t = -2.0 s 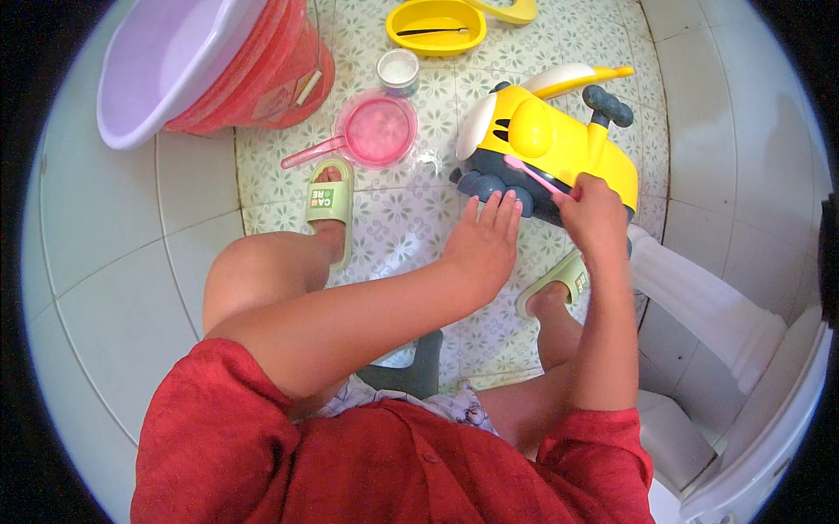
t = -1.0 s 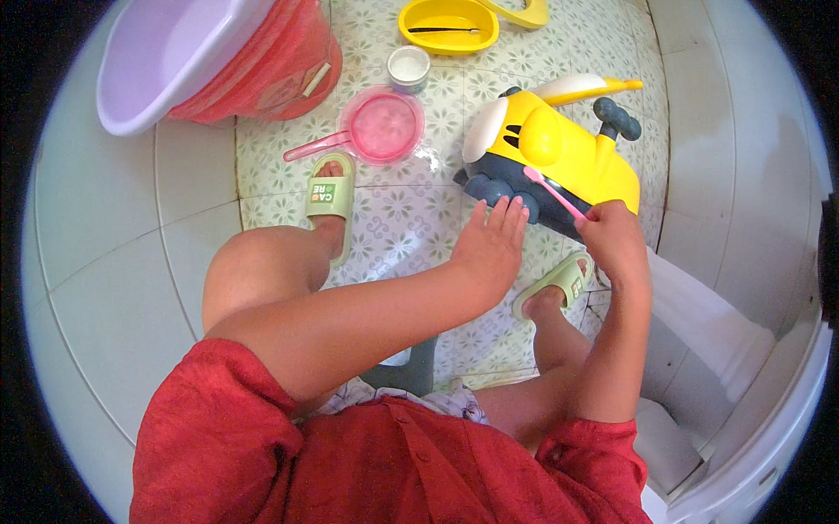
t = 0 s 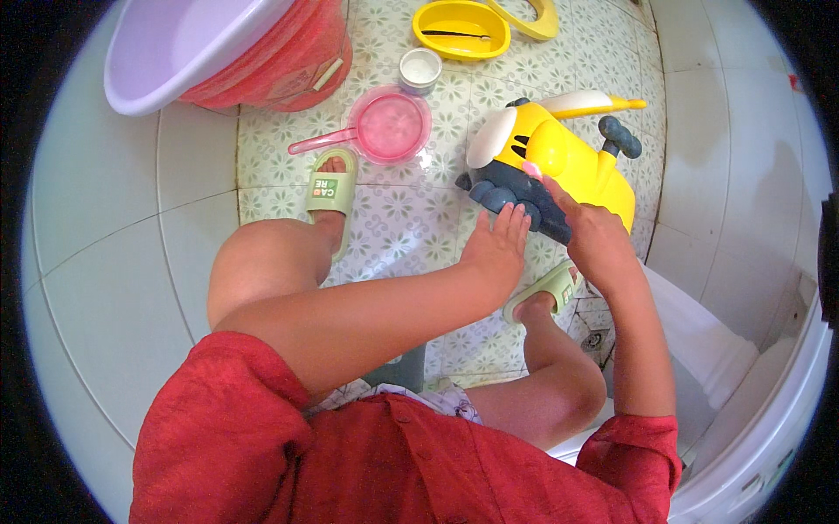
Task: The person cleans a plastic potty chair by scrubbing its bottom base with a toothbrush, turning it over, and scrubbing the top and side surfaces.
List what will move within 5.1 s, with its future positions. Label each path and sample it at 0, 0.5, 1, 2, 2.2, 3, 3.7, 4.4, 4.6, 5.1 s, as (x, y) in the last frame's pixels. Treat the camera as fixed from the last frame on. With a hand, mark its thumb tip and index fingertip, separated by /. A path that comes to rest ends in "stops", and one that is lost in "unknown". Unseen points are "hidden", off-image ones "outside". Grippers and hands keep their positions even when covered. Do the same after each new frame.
pink toothbrush: (543, 181) (513, 176) (515, 174) (516, 174) (518, 175) (531, 179) (531, 181) (542, 187) (555, 196) (560, 201)
right hand: (577, 230)/(550, 188) (530, 200)/(524, 186) (535, 200)/(529, 185) (544, 199)/(535, 189) (552, 207)/(534, 185) (559, 198)/(560, 191) (558, 203)/(556, 194) (570, 214)/(562, 195) (580, 223)/(571, 204) (586, 227)/(574, 209)

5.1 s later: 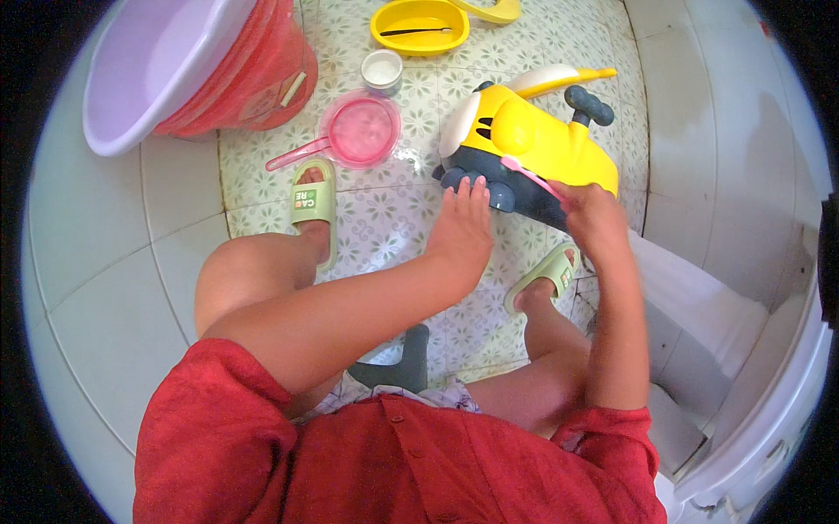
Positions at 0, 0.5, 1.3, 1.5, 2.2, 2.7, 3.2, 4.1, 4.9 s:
pink toothbrush: (535, 179) (545, 190) (524, 198) (547, 195) (534, 196) (538, 186) (526, 191) stops
yellow and grey potty chair: (530, 149) (537, 155) (542, 163) stops
right hand: (565, 203)/(551, 185) (571, 213)/(562, 196) (553, 222)/(546, 208) (568, 217)/(561, 204) (556, 217)/(552, 204) (562, 211)/(556, 196) (560, 223)/(548, 196) (543, 215)/(546, 211) (550, 216)/(550, 211)

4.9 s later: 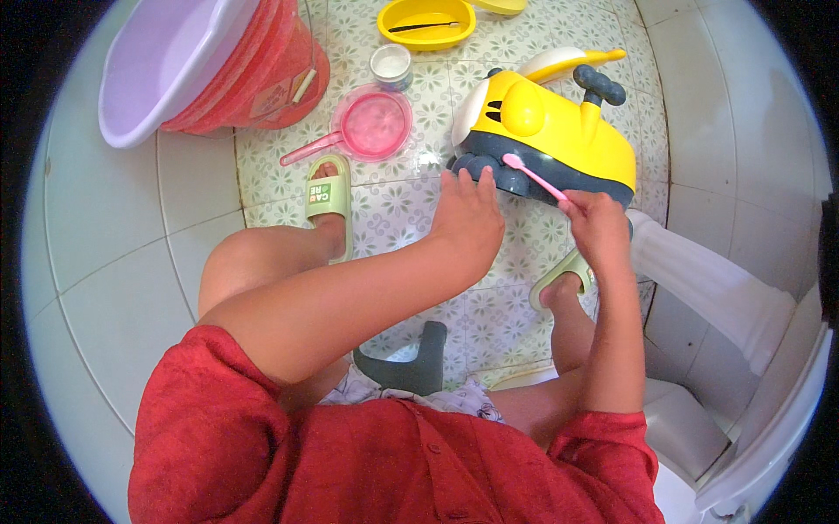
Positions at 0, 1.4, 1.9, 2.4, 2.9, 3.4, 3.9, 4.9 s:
pink toothbrush: (539, 181) (527, 189) (509, 169) (510, 175) (486, 196) (513, 178) (508, 188) (505, 199)
left hand: (474, 224)/(486, 180) (469, 226)/(481, 185) (468, 213)/(471, 196) (465, 256)/(469, 196) (480, 254)/(475, 194) (469, 247)/(472, 191) (468, 248)/(483, 188) (462, 248)/(479, 193)
right hand: (564, 199)/(564, 194) (549, 206)/(551, 211) (537, 211)/(524, 177) (523, 237)/(523, 179) (497, 266)/(504, 202) (520, 244)/(528, 184) (507, 260)/(523, 197) (510, 270)/(518, 208)

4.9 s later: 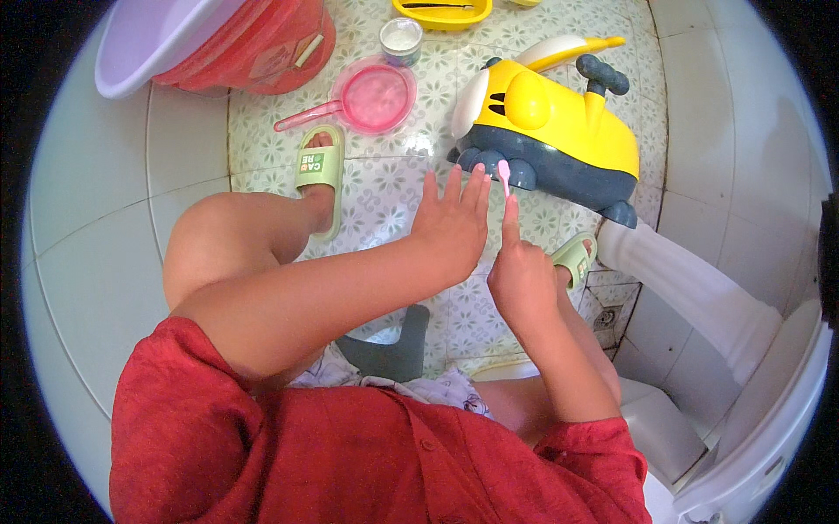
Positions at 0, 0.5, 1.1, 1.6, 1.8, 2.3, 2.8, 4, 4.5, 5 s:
pink toothbrush: (506, 185) (505, 164) (497, 179) (479, 188) (488, 173) (496, 160) (492, 163) (502, 149) (507, 153) (508, 158)
yellow and grey potty chair: (547, 135) (547, 133) (551, 133) (549, 131) (547, 130) (550, 132) (553, 132) (560, 141) stops
left hand: (458, 230)/(481, 176) (452, 227)/(469, 175) (468, 187)/(470, 191) (471, 181)/(480, 175) (474, 179)/(480, 172) (476, 178)/(477, 163) (480, 178)/(482, 165) (482, 162)/(464, 139) (464, 180)/(462, 159) (470, 162)/(462, 151)
right hand: (504, 257)/(519, 196) (504, 239)/(511, 177) (517, 231)/(511, 180) (503, 237)/(492, 186) (499, 232)/(491, 183) (495, 223)/(501, 173) (490, 223)/(501, 175) (531, 196)/(515, 164) (530, 197)/(520, 161) (506, 224)/(515, 176)

